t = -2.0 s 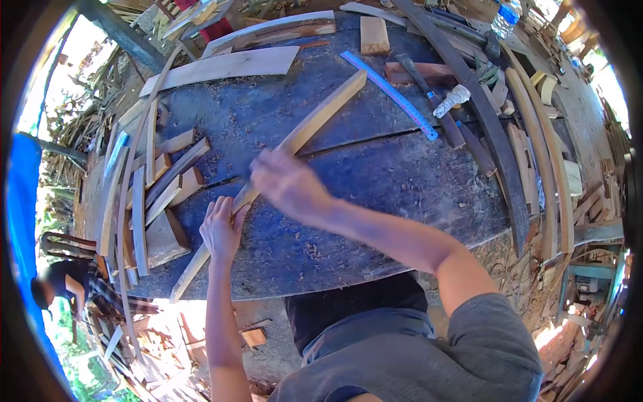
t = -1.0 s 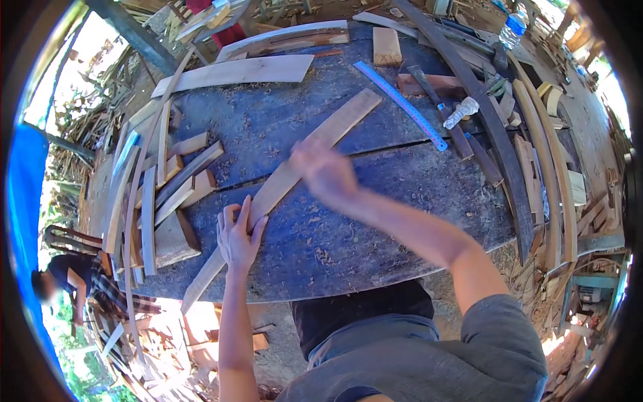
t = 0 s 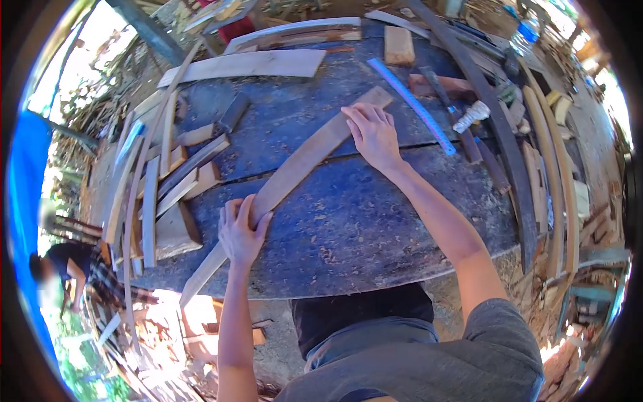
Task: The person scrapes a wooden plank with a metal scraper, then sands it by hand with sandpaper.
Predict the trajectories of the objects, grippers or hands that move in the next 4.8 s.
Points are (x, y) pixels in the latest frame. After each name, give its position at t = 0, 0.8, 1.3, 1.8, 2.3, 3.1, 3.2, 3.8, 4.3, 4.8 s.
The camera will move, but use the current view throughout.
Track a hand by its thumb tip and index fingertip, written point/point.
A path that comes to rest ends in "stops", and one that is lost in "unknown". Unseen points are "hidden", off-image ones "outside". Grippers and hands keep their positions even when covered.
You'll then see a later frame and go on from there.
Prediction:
long wooden plank: (281, 182) (282, 233) (296, 240) (302, 242) (307, 233) (243, 236) (232, 210) (251, 216) (164, 228) (113, 202)
left hand: (269, 213)/(253, 197) (272, 249)/(264, 226) (276, 260)/(274, 244) (278, 265)/(276, 254) (276, 260)/(271, 249) (221, 245)/(221, 236) (207, 219)/(197, 205) (297, 223)/(293, 216) (206, 252)/(197, 246) (119, 227)/(121, 229)
right hand: (351, 123)/(346, 111) (395, 152)/(377, 138) (390, 191)/(375, 170) (332, 220)/(319, 207) (405, 177)/(390, 161) (423, 206)/(410, 183) (413, 220)/(405, 192) (359, 274)/(364, 228) (341, 261)/(335, 235) (376, 184)/(374, 163)

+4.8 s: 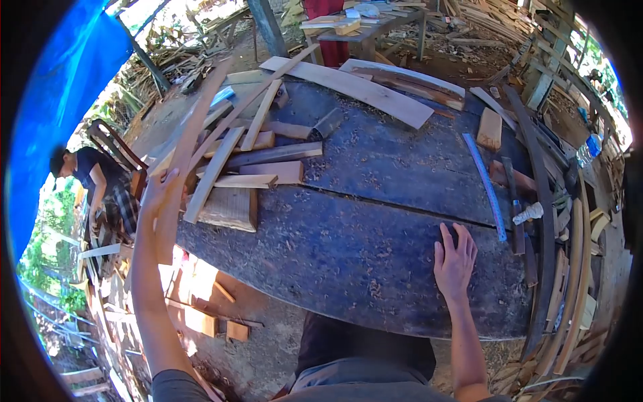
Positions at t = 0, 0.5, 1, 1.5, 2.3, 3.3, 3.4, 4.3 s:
long wooden plank: (186, 146) (183, 146) (201, 128) stops
short wooden slat with a knot: (261, 114) (261, 114) (261, 114) (265, 106) (351, 202) (393, 248) (389, 246) (371, 235)
left hand: (178, 172)/(177, 174) (167, 161)/(160, 153) (217, 175)/(206, 163) (263, 138)/(256, 127) (343, 229)/(347, 217) (340, 227)/(344, 210) (324, 211)/(324, 191) (365, 185)/(347, 160)
right hand: (440, 244)/(446, 226) (440, 241)/(444, 224) (441, 240)/(444, 223) (441, 241)/(445, 223) (441, 243)/(446, 227) (430, 285)/(446, 261) (427, 287)/(440, 265) (447, 259)/(456, 245)

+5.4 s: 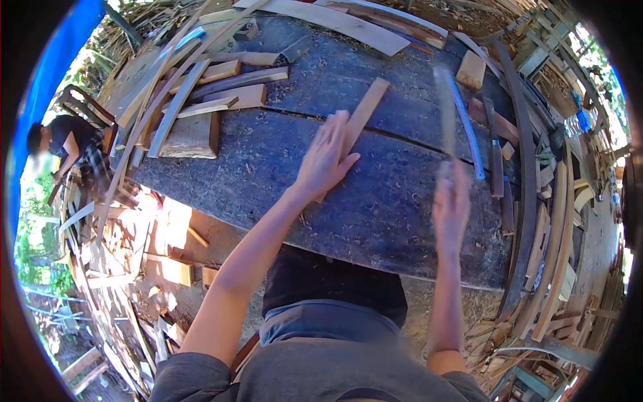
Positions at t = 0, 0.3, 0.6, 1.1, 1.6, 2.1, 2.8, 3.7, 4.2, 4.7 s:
short wooden slat with a knot: (354, 131) (349, 138) (355, 137) (350, 143) stops
metal scraper blade with white wrapped handle: (448, 146) (379, 139) (383, 136) (362, 134) (345, 160) (354, 153) (363, 124) (368, 116) (365, 125) (369, 115)
left hand: (352, 156)/(343, 116) (326, 190)/(313, 162) (340, 184)/(339, 170) (321, 174)/(334, 164) (324, 171)/(334, 161) (325, 175)/(334, 164) (324, 173)/(332, 159) (302, 159)/(333, 167) (300, 159)/(337, 163) (300, 159)/(334, 162)
right hand: (448, 180)/(456, 160) (392, 161)/(389, 138) (390, 164)/(387, 143) (378, 156)/(374, 130) (364, 185)/(357, 156) (375, 181)/(365, 154) (378, 148)/(371, 125) (379, 148)/(373, 126) (375, 157)/(371, 136) (378, 147)/(374, 124)

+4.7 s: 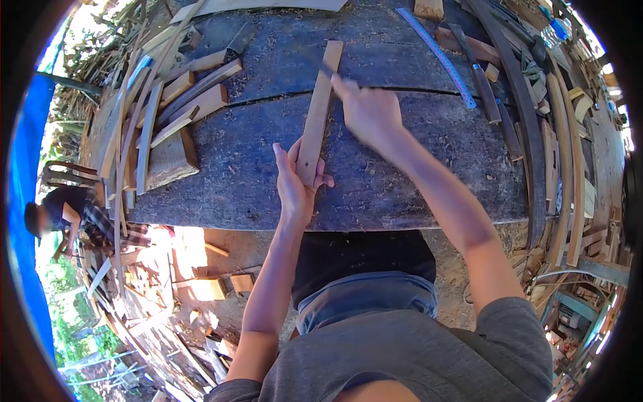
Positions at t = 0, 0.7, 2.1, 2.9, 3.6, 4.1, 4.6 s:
short wooden slat with a knot: (318, 111) (320, 110) (306, 109) stops
metal scraper blade with white wrapped handle: (332, 75) (331, 83) (303, 136) (308, 84) (308, 116) (319, 78) (303, 110)
left hand: (274, 144)/(312, 135) (308, 150)/(313, 135) (287, 155)/(303, 135) (288, 155)/(299, 138) (289, 155)/(299, 141) (292, 155)/(298, 147) (288, 154)/(299, 133)
right hand: (353, 104)/(340, 83) (356, 105)/(341, 88) (340, 153)/(316, 123) (329, 110)/(313, 83) (341, 133)/(321, 107) (345, 102)/(327, 77) (337, 131)/(314, 104)

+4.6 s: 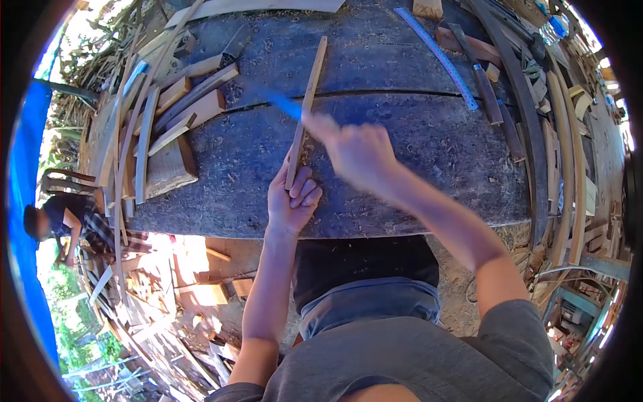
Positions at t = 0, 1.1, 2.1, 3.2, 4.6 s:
short wooden slat with a knot: (305, 111) (308, 114) (308, 110) (300, 111) (304, 124)
metal scraper blade with white wrapped handle: (302, 116) (329, 47) (330, 38) (310, 80) (343, 34)
left hand: (288, 161)/(299, 140) (292, 161)/(302, 147) (287, 159)/(298, 137) (279, 163)/(295, 141) (274, 169)/(292, 162)
right hand: (337, 137)/(314, 110) (342, 71)/(328, 52) (348, 60)/(338, 47) (335, 100)/(321, 86) (355, 55)/(347, 44)

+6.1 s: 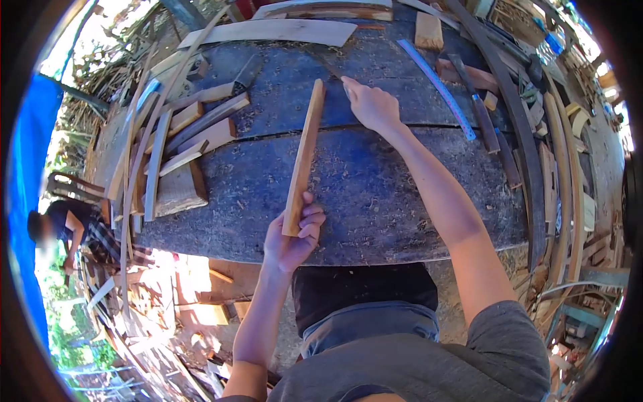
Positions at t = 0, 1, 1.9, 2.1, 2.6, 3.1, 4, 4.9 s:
metal scraper blade with white wrapped handle: (341, 79) (316, 106) (309, 106) (307, 125) (306, 110) (308, 94) (315, 88) (309, 85)
left hand: (294, 200)/(312, 188) (280, 186)/(303, 191) (290, 188)/(297, 174) (299, 191)/(305, 178) (293, 190)/(304, 182) (290, 188)/(295, 168) (285, 187)/(289, 166) (285, 185)/(308, 170)
right hand: (351, 92)/(344, 81) (338, 130)/(325, 113) (329, 128)/(319, 115) (330, 144)/(317, 127) (326, 134)/(312, 114) (322, 117)/(310, 101) (329, 109)/(316, 97) (322, 108)/(314, 92)

